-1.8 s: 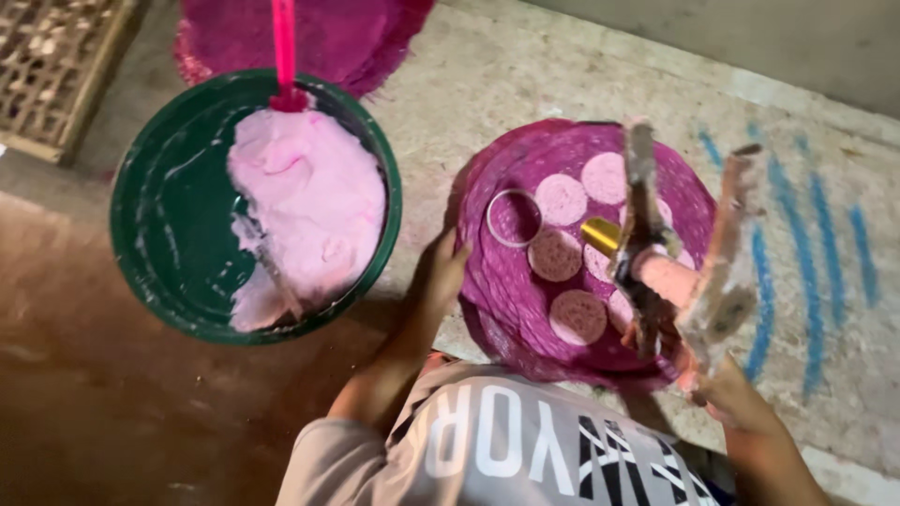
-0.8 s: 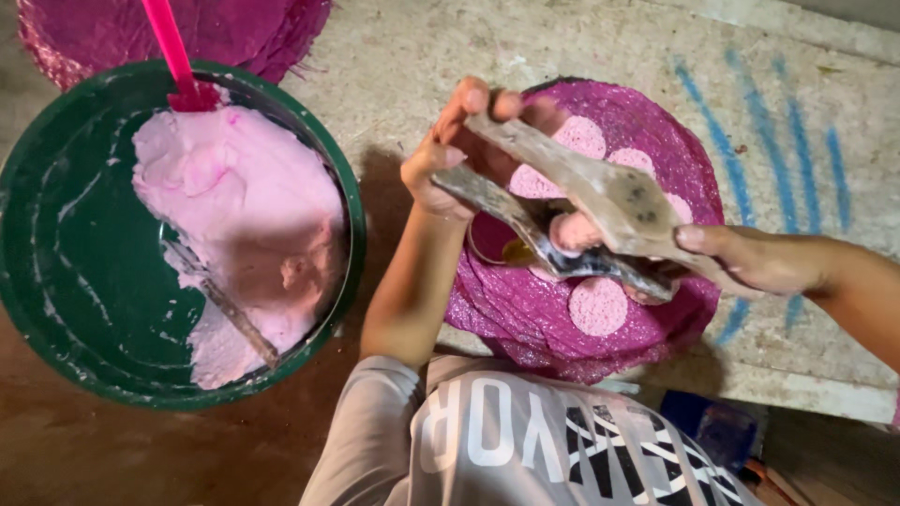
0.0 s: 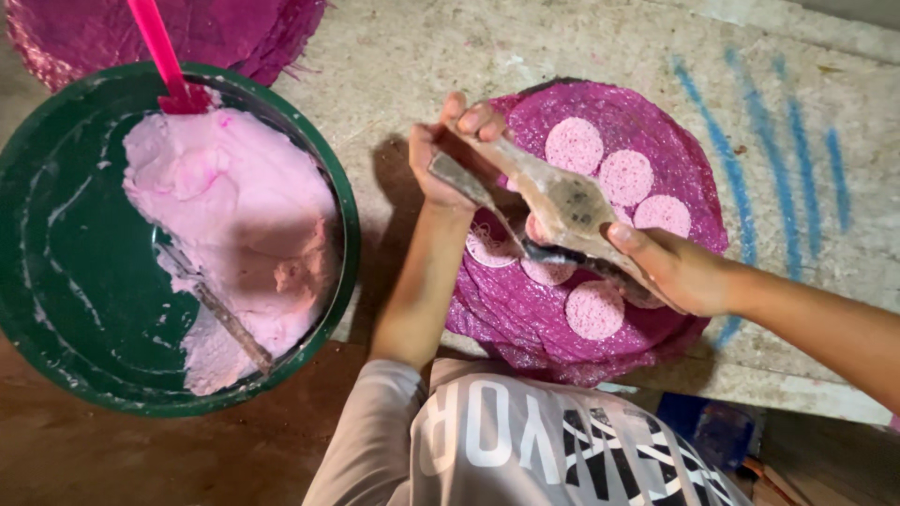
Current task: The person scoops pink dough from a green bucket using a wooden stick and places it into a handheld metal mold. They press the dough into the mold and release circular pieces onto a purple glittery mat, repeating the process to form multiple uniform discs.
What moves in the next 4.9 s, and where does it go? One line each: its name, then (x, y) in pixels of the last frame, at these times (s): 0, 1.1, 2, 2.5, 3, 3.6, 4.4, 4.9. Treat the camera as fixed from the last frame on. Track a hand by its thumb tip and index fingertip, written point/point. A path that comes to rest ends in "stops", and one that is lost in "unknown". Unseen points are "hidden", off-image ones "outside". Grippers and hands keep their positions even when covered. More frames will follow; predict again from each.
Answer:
wooden-handled dough press with brass nozzle: (560, 215) (542, 207) (702, 236) (394, 84) (363, 113) stops
white plastic ring: (494, 239) (494, 239) (459, 268) (393, 339) (377, 349) (387, 331) (399, 309) (399, 309)
purple mat with nine dough discs: (588, 221) (588, 221) (588, 221) (588, 221) (588, 221) (577, 231) (567, 218) (757, 178)
left hand: (429, 124)/(449, 117) (407, 102)/(437, 101) (474, 311)/(427, 236) (409, 376)/(371, 315) (396, 371)/(397, 339) (499, 329)/(483, 311) (518, 283)/(507, 282) (776, 141)/(777, 131)
right hand: (611, 225)/(608, 281) (584, 225)/(572, 260) (747, 327)/(674, 254) (384, 145)/(439, 107) (440, 185)/(457, 151) (738, 231)/(746, 213) (748, 209)/(755, 201) outside

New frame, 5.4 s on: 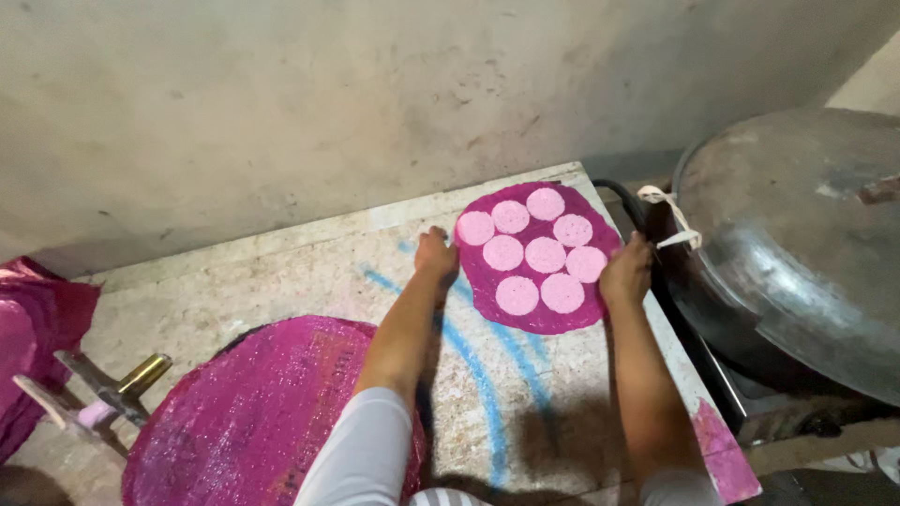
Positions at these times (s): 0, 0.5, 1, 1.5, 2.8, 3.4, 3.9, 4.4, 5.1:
wooden-handled dough press with brass nozzle: (101, 409) (101, 409) (101, 409) (98, 372) (164, 469) (163, 449) (183, 436) (162, 456) (389, 423)
white plastic ring: outside outside outside outside (153, 497) (153, 497) (153, 497) (153, 497) (234, 431)
left hand: (458, 243)/(447, 234) (213, 403)/(199, 388) outside outside outside/(23, 488) (19, 450)/(47, 450) (52, 437)/(71, 439) (19, 466)/(50, 443) (214, 491)/(170, 417)
right hand: (617, 248)/(635, 230) (439, 343)/(442, 320) (113, 408)/(127, 371) (87, 390)/(121, 351) (167, 467)/(236, 483) (160, 453)/(214, 446) (192, 431)/(251, 451) (186, 454)/(227, 460) (402, 479)/(386, 460)

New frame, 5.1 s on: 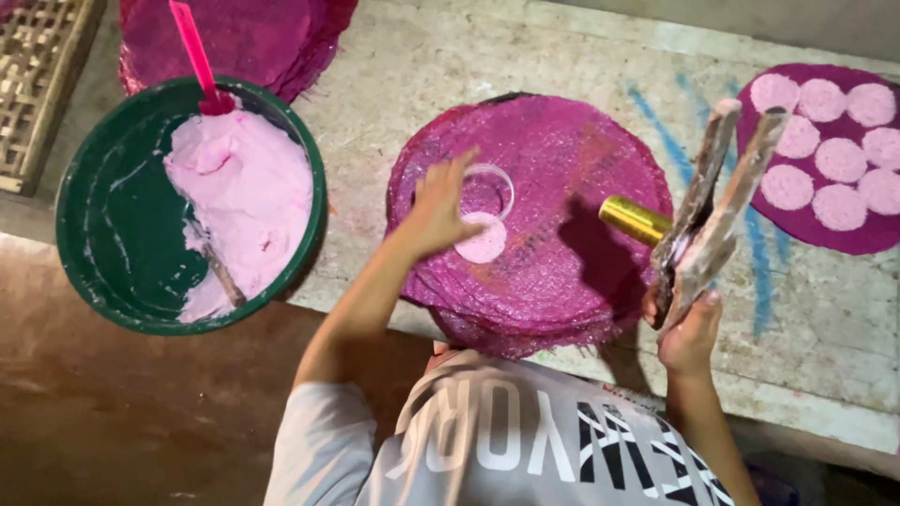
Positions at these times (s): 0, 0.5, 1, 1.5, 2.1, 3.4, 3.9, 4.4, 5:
wooden-handled dough press with brass nozzle: (686, 246) (571, 439) (527, 463) (222, 313) (104, 296) outside outside outside outside
white plastic ring: (485, 193) (457, 172) stops
wooden scooping stick: (221, 273) (221, 273) (221, 273) (221, 273) hidden (189, 188) (237, 274) (132, 204) (46, 235)
left hand: (486, 233)/(473, 148) (558, 416)/(574, 394) (494, 434)/(500, 425) (231, 347)/(264, 324) (128, 330)/(127, 320) outside outside (9, 299)/outside (16, 294)/outside
right hand: (716, 297)/(660, 277) (669, 490)/(679, 407) outside/(621, 486) (311, 227)/(285, 206) (69, 296)/outside (168, 200)/(162, 195) (210, 297)/(172, 288) (82, 251)/(70, 242) outside

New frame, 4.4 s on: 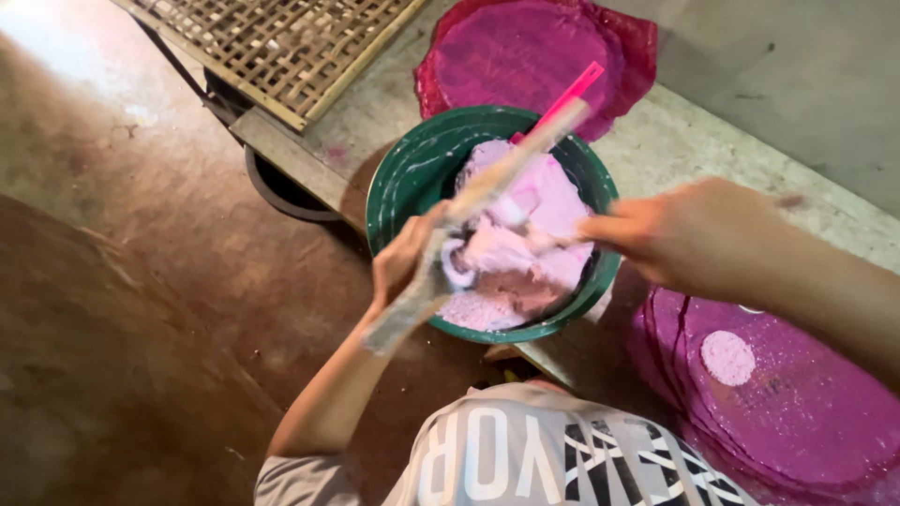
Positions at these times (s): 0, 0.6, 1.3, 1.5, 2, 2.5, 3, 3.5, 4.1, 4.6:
wooden-handled dough press with brass nozzle: (450, 250) (461, 238) (464, 242) (445, 243) (436, 242) (459, 249) (447, 233) (426, 204) (433, 182) (448, 190)
wooden scooping stick: (633, 225) (600, 229) (577, 237) (624, 247) (620, 257) (560, 255) (599, 236) (478, 198) (504, 242) (535, 228)
left hand: (459, 251)/(444, 201) (473, 250)/(466, 202) (483, 254)/(478, 224) (466, 268)/(454, 220) (458, 261)/(447, 209) (490, 250)/(482, 205) (470, 252)/(456, 188) (436, 200)/(425, 189) (450, 193)/(429, 164) (439, 180)/(423, 134)
right hand: (636, 258)/(597, 239) (560, 256)/(555, 248) (542, 262)/(542, 251) (598, 276)/(583, 260) (602, 283)/(596, 270) (516, 269)/(512, 253) (542, 263)/(535, 233) (540, 239)/(501, 185) (524, 262)/(511, 227) (583, 248)/(557, 218)

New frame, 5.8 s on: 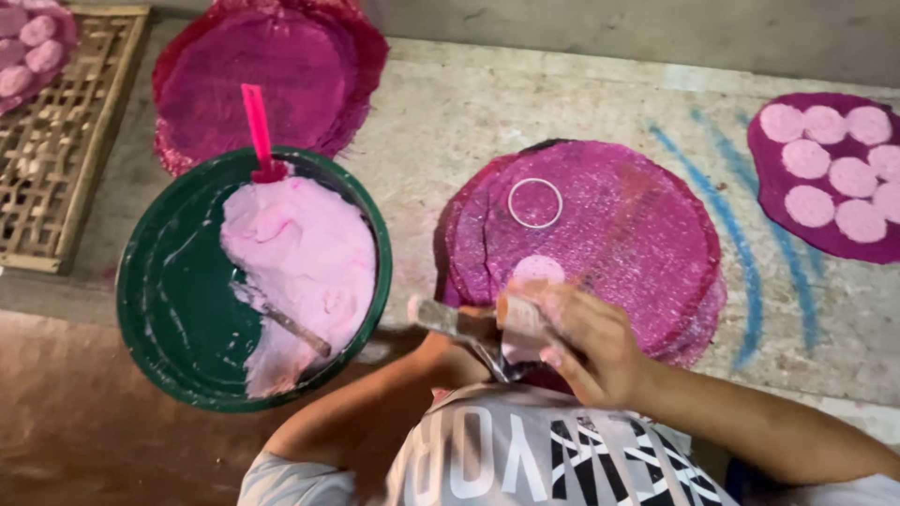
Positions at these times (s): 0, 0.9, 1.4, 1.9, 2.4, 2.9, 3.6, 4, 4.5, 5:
wooden-handled dough press with brass nozzle: (506, 337) (704, 264) (670, 254) (555, 263) (583, 204) (529, 192) (531, 189) (553, 196) (531, 203) (673, 237)
white plastic ring: (534, 202) (534, 202) (514, 235) (515, 244) (515, 244) (515, 244) (515, 244) (515, 244) (515, 244) (518, 257)
left hand: (531, 357)/(539, 331) (492, 263)/(470, 228) (515, 259)/(515, 256) (449, 164)/(506, 145) (467, 137)/(482, 106) (420, 132)/(433, 126) (431, 119)/(449, 116) (457, 131)/(476, 125) (431, 123)/(466, 120) (522, 288)/(515, 206)
right hand: (551, 356)/(550, 298) (706, 351)/(679, 283) (678, 334)/(648, 270) (647, 282)/(584, 311) (677, 218)/(664, 258) (583, 187)/(572, 243) (578, 199)/(580, 246) (598, 202)/(597, 253) (580, 215)/(571, 259) (726, 288)/(644, 259)

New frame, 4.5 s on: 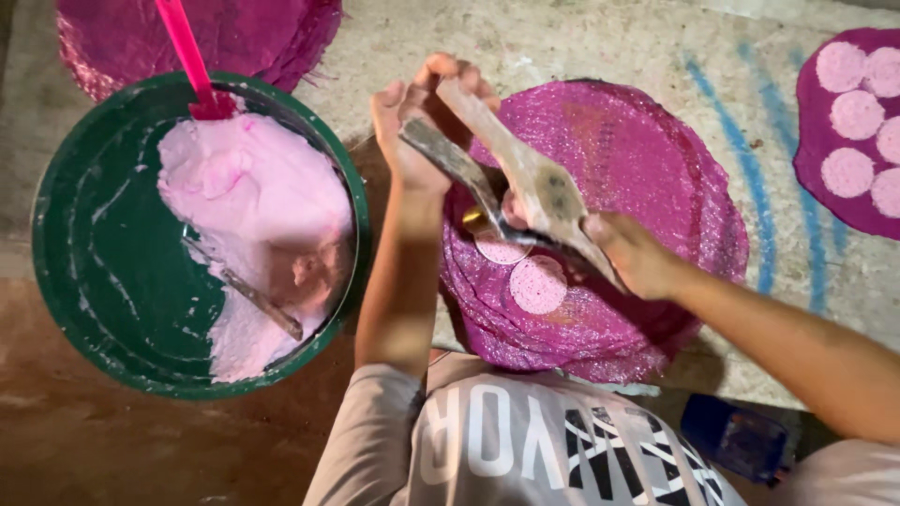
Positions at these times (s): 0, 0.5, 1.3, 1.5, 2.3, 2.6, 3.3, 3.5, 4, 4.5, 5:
wooden-handled dough press with brass nozzle: (527, 201) (698, 256) (784, 277) (766, 271) (563, 226) (528, 193) (529, 180) (537, 195) (537, 183) (596, 203) (770, 270)
white plastic ring: (503, 233) (509, 245) (529, 186) (529, 188) (514, 217) (514, 217) (514, 217) (514, 217) (514, 217) (514, 217) (526, 179)
left hand: (398, 95)/(446, 93) (512, 287)/(508, 192) (492, 244)/(452, 195) (496, 253)/(512, 207) (429, 118)/(477, 123) (394, 119)/(420, 124) (411, 102)/(429, 112) (423, 115)/(439, 122) (424, 106)/(439, 115) (501, 228)/(492, 160) (527, 226)/(526, 135)
right hand: (587, 215)/(570, 255) (756, 333)/(658, 272) (817, 371)/(723, 287) (809, 361)/(703, 284) (630, 231)/(600, 273) (574, 199)/(587, 243) (569, 191)/(569, 208) (581, 197)/(598, 247) (579, 188)/(602, 231) (643, 251)/(608, 260) (801, 340)/(721, 294)

